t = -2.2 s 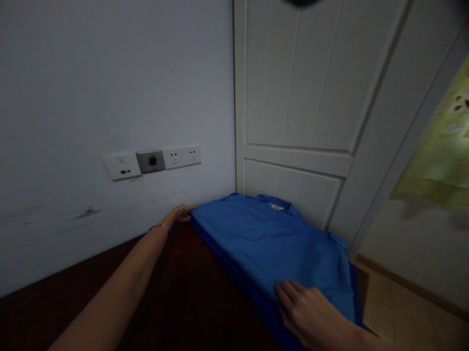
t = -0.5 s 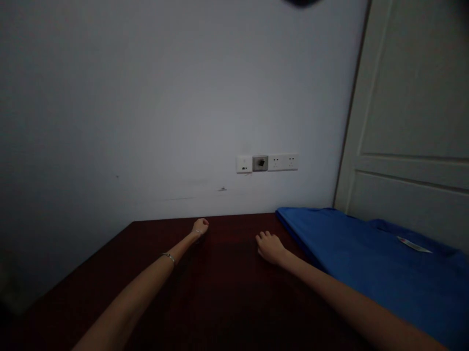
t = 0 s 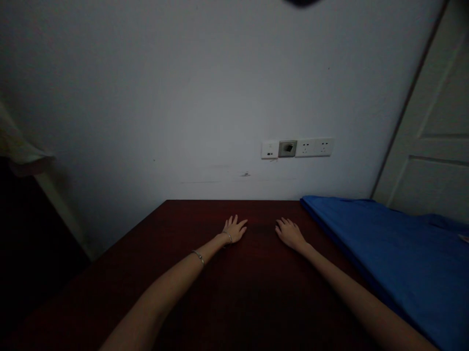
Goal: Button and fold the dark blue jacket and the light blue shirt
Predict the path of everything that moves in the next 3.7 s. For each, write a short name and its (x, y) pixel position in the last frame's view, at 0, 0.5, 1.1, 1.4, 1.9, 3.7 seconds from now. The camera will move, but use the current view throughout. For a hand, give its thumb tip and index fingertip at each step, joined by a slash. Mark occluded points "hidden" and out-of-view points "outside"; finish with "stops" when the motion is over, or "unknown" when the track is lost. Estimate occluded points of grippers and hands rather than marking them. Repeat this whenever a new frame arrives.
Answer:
light blue shirt: (407, 258) (407, 258) (407, 258) (407, 258) (450, 281) (296, 255)
dark blue jacket: (344, 250) (344, 250) (344, 250) (344, 250) (319, 219) (399, 325)
right hand: (277, 227)/(278, 222) (288, 237)/(287, 235) (333, 239)/(332, 228) (332, 236)/(334, 226) (329, 233)/(331, 222) (238, 252)/(228, 242)

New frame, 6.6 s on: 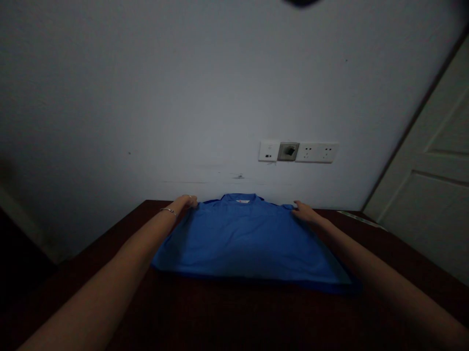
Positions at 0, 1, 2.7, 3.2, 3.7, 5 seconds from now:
light blue shirt: (243, 239) (245, 237) (244, 297) (242, 290) (241, 290) (240, 286)
dark blue jacket: (308, 287) (353, 280) stops

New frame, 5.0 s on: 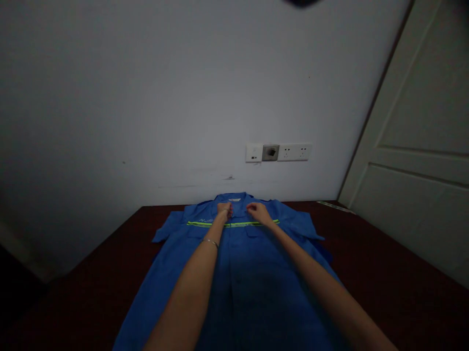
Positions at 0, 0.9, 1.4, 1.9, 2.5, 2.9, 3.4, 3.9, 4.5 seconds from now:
left hand: (231, 206)/(233, 208) (232, 223)/(232, 227) (232, 221)/(230, 224) (232, 219)/(229, 223) (231, 220)/(229, 224) (233, 218)/(229, 221) (229, 218)/(228, 223) (228, 221)/(231, 221) (232, 219)/(230, 224)
right hand: (250, 210)/(246, 208) (238, 225)/(236, 227) (236, 225)/(234, 224) (235, 224)/(233, 223) (236, 223)/(233, 220) stops

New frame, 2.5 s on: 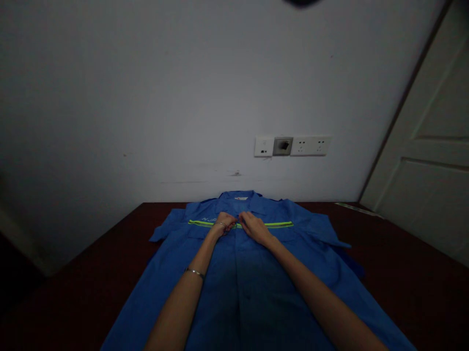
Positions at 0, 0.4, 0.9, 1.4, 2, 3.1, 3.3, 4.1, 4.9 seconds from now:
light blue shirt: (240, 273) (241, 273) (241, 273) (242, 272) (241, 273) (242, 273) (242, 273) (241, 274) (243, 284)
left hand: (237, 220)/(234, 224) (239, 217)/(235, 221) (235, 217)/(234, 223) (234, 220)/(237, 221) (238, 218)/(235, 224) (235, 217)/(237, 217) (235, 220)/(238, 220) (235, 220)/(237, 220) (239, 237)/(232, 247)
right hand: (242, 223)/(240, 220) (243, 222)/(241, 220) (243, 219)/(241, 219) (244, 220)/(242, 217) (244, 220)/(241, 218) (246, 219)/(243, 218) (245, 219)/(243, 218) (245, 221)/(245, 212) (251, 230)/(249, 230)

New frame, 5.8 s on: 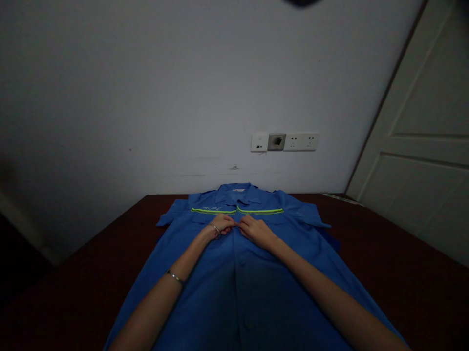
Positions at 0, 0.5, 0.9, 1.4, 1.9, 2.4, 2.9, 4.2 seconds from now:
light blue shirt: (239, 259) (239, 260) (239, 260) (239, 259) (240, 261) (241, 261) (240, 269) (240, 273)
left hand: (239, 223)/(231, 227) (240, 221)/(232, 225) (242, 220)/(232, 224) (238, 217)/(234, 223) (232, 227)/(237, 226) (232, 226)/(235, 226) (249, 258)/(237, 260) (246, 254)/(234, 260)
right hand: (241, 230)/(239, 229) (241, 230)/(240, 229) (242, 227)/(240, 228) (242, 227)/(241, 227) (242, 227)/(240, 228) (245, 231)/(244, 233) (253, 239)/(247, 236) (247, 272)/(245, 270)

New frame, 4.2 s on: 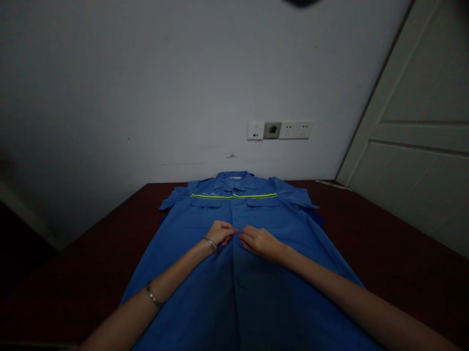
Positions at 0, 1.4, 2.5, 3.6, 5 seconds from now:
left hand: (242, 229)/(231, 235) (234, 233)/(238, 235) (236, 236)/(238, 238) (238, 236)/(241, 240) (244, 269)/(233, 274)
right hand: (242, 243)/(241, 242) (241, 233)/(238, 235) (241, 236)/(242, 236) (244, 233)/(244, 234) (249, 252)/(245, 251)

